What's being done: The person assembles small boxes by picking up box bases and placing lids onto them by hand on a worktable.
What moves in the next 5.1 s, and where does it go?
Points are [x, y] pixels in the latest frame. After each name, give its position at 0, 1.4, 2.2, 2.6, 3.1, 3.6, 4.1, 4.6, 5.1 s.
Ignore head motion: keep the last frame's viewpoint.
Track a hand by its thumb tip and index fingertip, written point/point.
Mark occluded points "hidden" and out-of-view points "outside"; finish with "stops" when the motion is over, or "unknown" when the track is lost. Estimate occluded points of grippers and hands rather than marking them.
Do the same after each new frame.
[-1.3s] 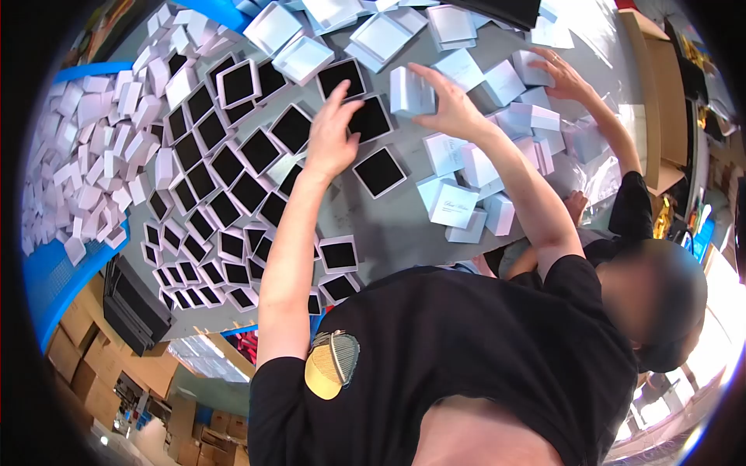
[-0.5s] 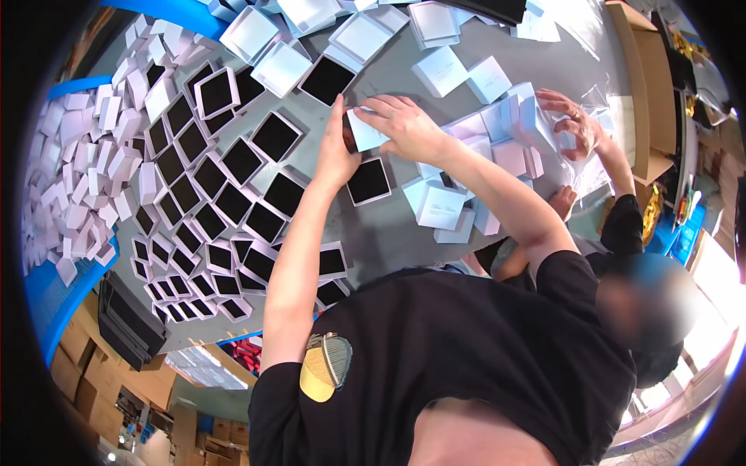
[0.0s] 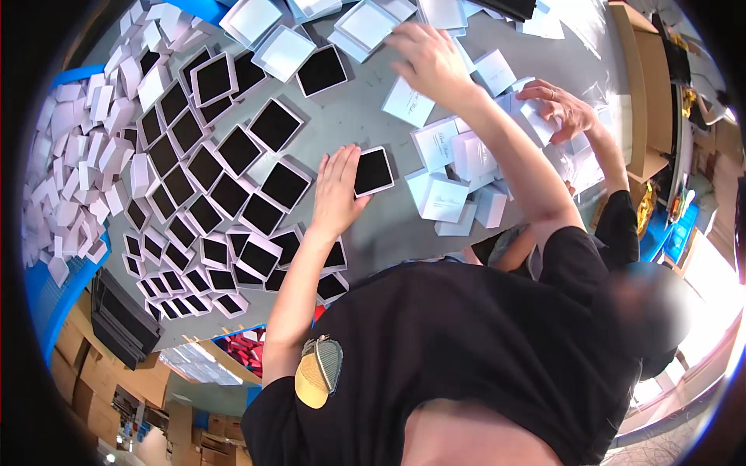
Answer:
box base with black insert: [372, 171] [338, 155] hidden hidden hidden hidden hidden hidden hidden
pale blue box lid: [367, 26] [355, 154] [348, 154] [405, 155] stops
box base with black insert: [321, 71] [321, 71] [321, 71] [327, 68] [369, 125] [341, 118] hidden hidden hidden
pale blue box lid: hidden [356, 38] [356, 38] [347, 41] [371, 90] [357, 113] [376, 112] stops
pale blue box lid: [283, 52] [283, 52] [283, 52] [283, 52] [283, 52] [283, 52] [286, 46] [341, 99] [339, 80]
pale blue box lid: hidden hidden hidden hidden [383, 13] [383, 13] [383, 13] [380, 66] [381, 55]
left hand: [366, 194]/[363, 152] [347, 172]/[330, 127] [349, 174]/[322, 126] [319, 106]/[317, 91] [353, 133]/[348, 115] [360, 129]/[325, 79] [303, 82]/[286, 61] [345, 132]/[337, 128] [327, 106]/[308, 58]
right hand: [400, 68]/[390, 42] [373, 166]/[344, 125] [363, 172]/[338, 135] [375, 48]/[345, 30] [377, 119]/[366, 67] [376, 132]/[349, 104] [393, 116]/[388, 92] [374, 52]/[371, 48] [390, 71]/[382, 28]

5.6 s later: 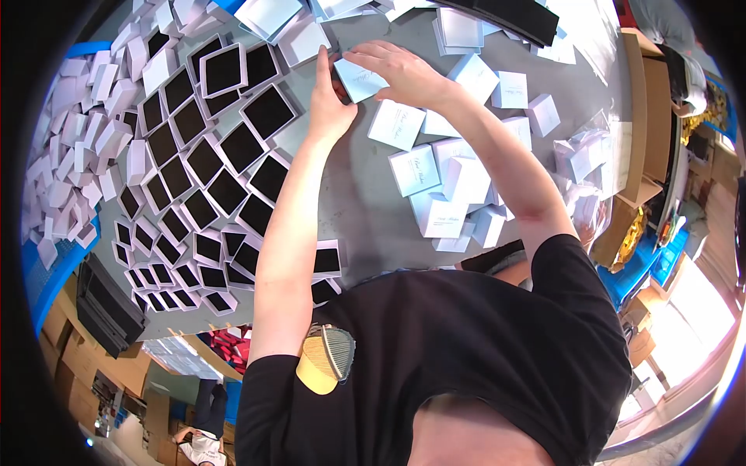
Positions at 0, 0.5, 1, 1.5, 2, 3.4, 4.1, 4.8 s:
pale blue box lid: [339, 84] [349, 83] [347, 85] [370, 75] [244, 110] [337, 102] [339, 101] [380, 86]
pale blue box lid: [359, 79] [372, 71] [366, 79] [379, 40] [405, 57] [471, 78] [471, 78] [408, 71]
box base with black insert: [268, 112] [268, 112] [268, 112] [268, 112] [268, 112] [317, 116] [319, 112] hidden
left hand: [356, 97]/[322, 47] [358, 102]/[329, 50] [359, 104]/[332, 57] [360, 102]/[332, 54] [205, 127]/[255, 126] [346, 124]/[302, 74] [343, 121]/[310, 76] [259, 180]/[248, 165]
right hand: [378, 89]/[345, 56] [384, 90]/[363, 46] [380, 93]/[351, 56] [385, 59]/[381, 27] [413, 45]/[398, 54] [350, 124]/[324, 81] [354, 118]/[324, 77] [417, 85]/[409, 46]

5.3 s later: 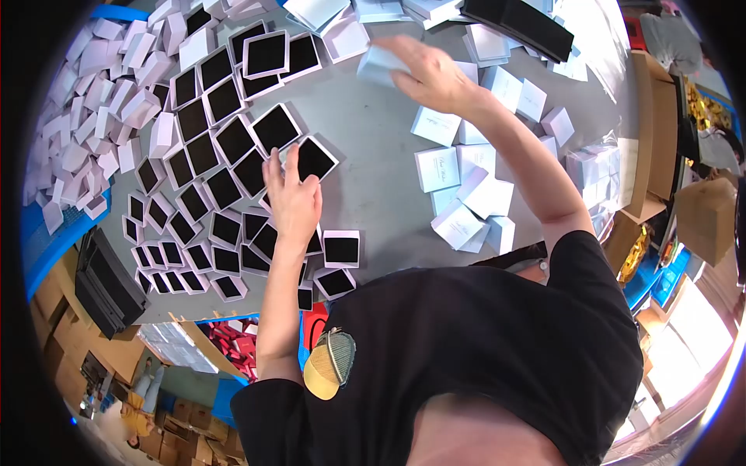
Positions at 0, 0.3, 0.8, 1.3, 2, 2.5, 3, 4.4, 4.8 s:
pale blue box lid: [440, 81] [456, 79] [456, 79] [456, 79] [456, 79] [456, 79] [456, 79] hidden hidden
pale blue box lid: [382, 64] [382, 97] [360, 145] [360, 144] [334, 159] stops
box base with black insert: [312, 160] [347, 158] [342, 149] [345, 148] hidden hidden hidden hidden hidden
box base with black insert: [275, 129] [275, 129] [275, 129] [275, 129] [308, 130] [324, 141] [315, 144] hidden hidden
pale blue box lid: hidden hidden hidden hidden [309, 15] [316, 120] [304, 124] [311, 97] [311, 97]
pale blue box lid: hidden hidden hidden hidden hidden hidden hidden [314, 48] [325, 142]
box base with black insert: hidden [281, 197] [281, 197] [281, 197] [281, 197] [281, 197] [281, 197] [281, 197] [319, 182]
left hand: [314, 182]/[310, 185] [343, 180]/[330, 147] [365, 156]/[327, 112] [361, 163]/[341, 116] [303, 151]/[289, 107] [332, 146]/[289, 105] [325, 149]/[279, 107] [260, 203]/[242, 192] [310, 210]/[288, 171]
right hand: [393, 72]/[374, 52] [389, 100]/[368, 70] [382, 159]/[351, 123] [380, 164]/[355, 136] [346, 26]/[339, 11] [317, 104]/[313, 79] [324, 141]/[294, 116] [336, 61]/[326, 6] [345, 153]/[362, 134]

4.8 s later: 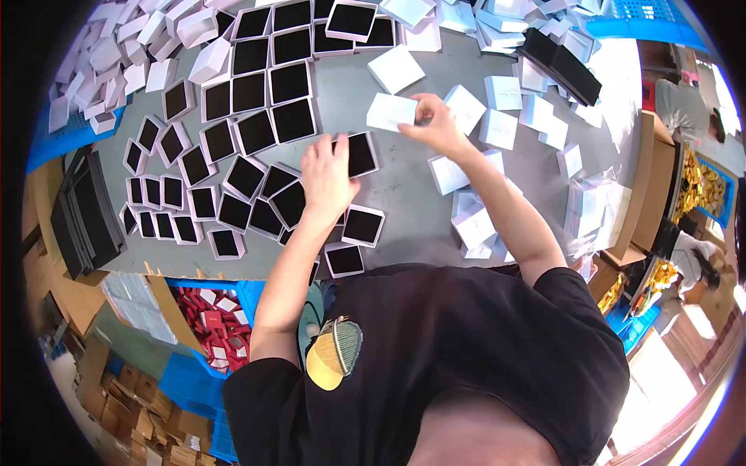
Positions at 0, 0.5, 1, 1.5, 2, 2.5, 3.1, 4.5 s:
pale blue box lid: [392, 112] [383, 138] [424, 127] stops
box base with black insert: [291, 204] [291, 204] [312, 190] [335, 176] [375, 152] [353, 147] [342, 144] hidden
pale blue box lid: hidden hidden hidden [406, 87] [393, 132] [366, 121] [357, 138] [380, 127]
box base with black insert: [333, 205] [333, 205] [333, 205] [333, 205] [333, 205] [333, 205] [333, 205] [340, 180]
left hand: [347, 176]/[340, 132] [380, 159]/[357, 108] [336, 184]/[331, 142] [330, 204]/[314, 160] [376, 160]/[373, 120] [357, 151]/[331, 107] [358, 150]/[335, 103] [338, 200]/[339, 156]
right hand: [400, 130]/[418, 118] [404, 160]/[380, 137] [416, 56]/[403, 37] [428, 77]/[421, 55] [393, 161]/[398, 113] [376, 146]/[365, 96] [375, 155]/[352, 123] [446, 26]/[449, 2]

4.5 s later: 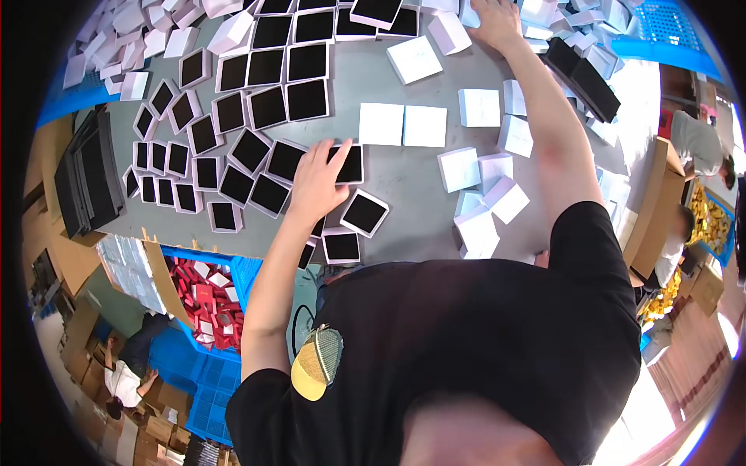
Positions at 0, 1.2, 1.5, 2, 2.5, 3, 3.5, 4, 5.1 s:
pale blue box lid: hidden [397, 165] [423, 167] stops
box base with black insert: [365, 213] [365, 213] [374, 209] [373, 181] [350, 179] hidden hidden hidden hidden
pale blue box lid: hidden hidden hidden [520, 48] [374, 181] stops
pale blue box lid: hidden hidden hidden hidden hidden hidden hidden [467, 8] [429, 204]
left hand: [342, 184]/[348, 140] [353, 199]/[362, 159] [355, 228]/[370, 192] [357, 196]/[365, 162] [364, 198]/[347, 144] [360, 206]/[351, 148] [450, 35]/outside [439, 21]/[465, 6] [365, 179]/[366, 101]
right hand: [471, 25]/[476, 2] [405, 182]/[394, 153] [471, 81]/[465, 58] [512, 34]/[533, 34] [380, 204]/[373, 160] [383, 195]/[367, 163] [382, 188]/[370, 159] [383, 187]/[370, 160] [425, 223]/[428, 167]

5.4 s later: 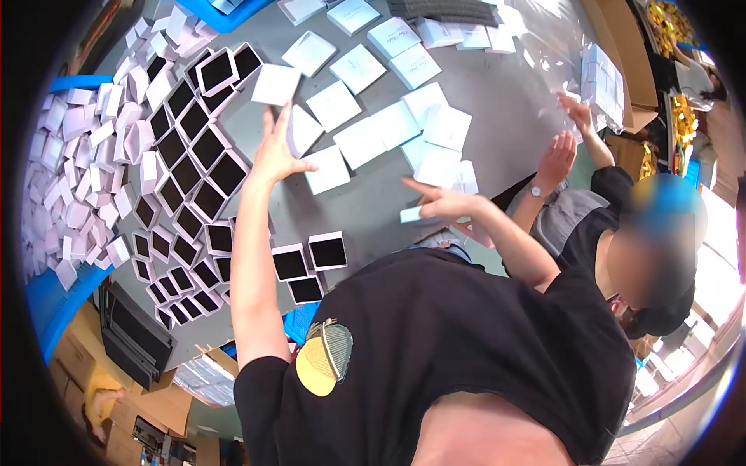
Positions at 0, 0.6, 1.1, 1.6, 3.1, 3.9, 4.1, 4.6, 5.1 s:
pale blue box lid: [301, 130] [406, 86] stops
pale blue box lid: [326, 170] [406, 123] stops
pale blue box lid: [416, 214] [419, 185] [387, 190] [335, 188] [374, 130] stops
box base with black insert: [328, 252] [328, 252] [330, 252] [332, 201] hidden hidden hidden hidden hidden
box base with black insert: [289, 263] [289, 263] [289, 263] [289, 263] [289, 263] [289, 263] [289, 263] [317, 148] [314, 164]
box base with black insert: [304, 290] [304, 290] [304, 290] [304, 290] [315, 202] hidden hidden hidden hidden
pale blue box lid: hidden hidden hidden hidden [333, 9] [322, 197] [352, 184] [392, 173] [392, 173]
pale blue box lid: hidden hidden hidden hidden hidden hidden hidden [310, 19] [298, 141]
left hand: [312, 170]/[288, 99] [329, 204]/[325, 173] [322, 275]/[316, 236] [349, 202]/[306, 171] [312, 214]/[289, 186] [324, 222]/[286, 186] [294, 193]/[258, 162] [307, 162]/[280, 127] [314, 164]/[268, 132]
right hand: [424, 217]/[405, 180] [433, 193]/[402, 157] [398, 202]/[377, 166] [352, 198]/[325, 169] [322, 28]/outside [346, 200]/[314, 194] [371, 190]/[342, 173] [315, 33]/[283, 13] [315, 160]/[298, 129]

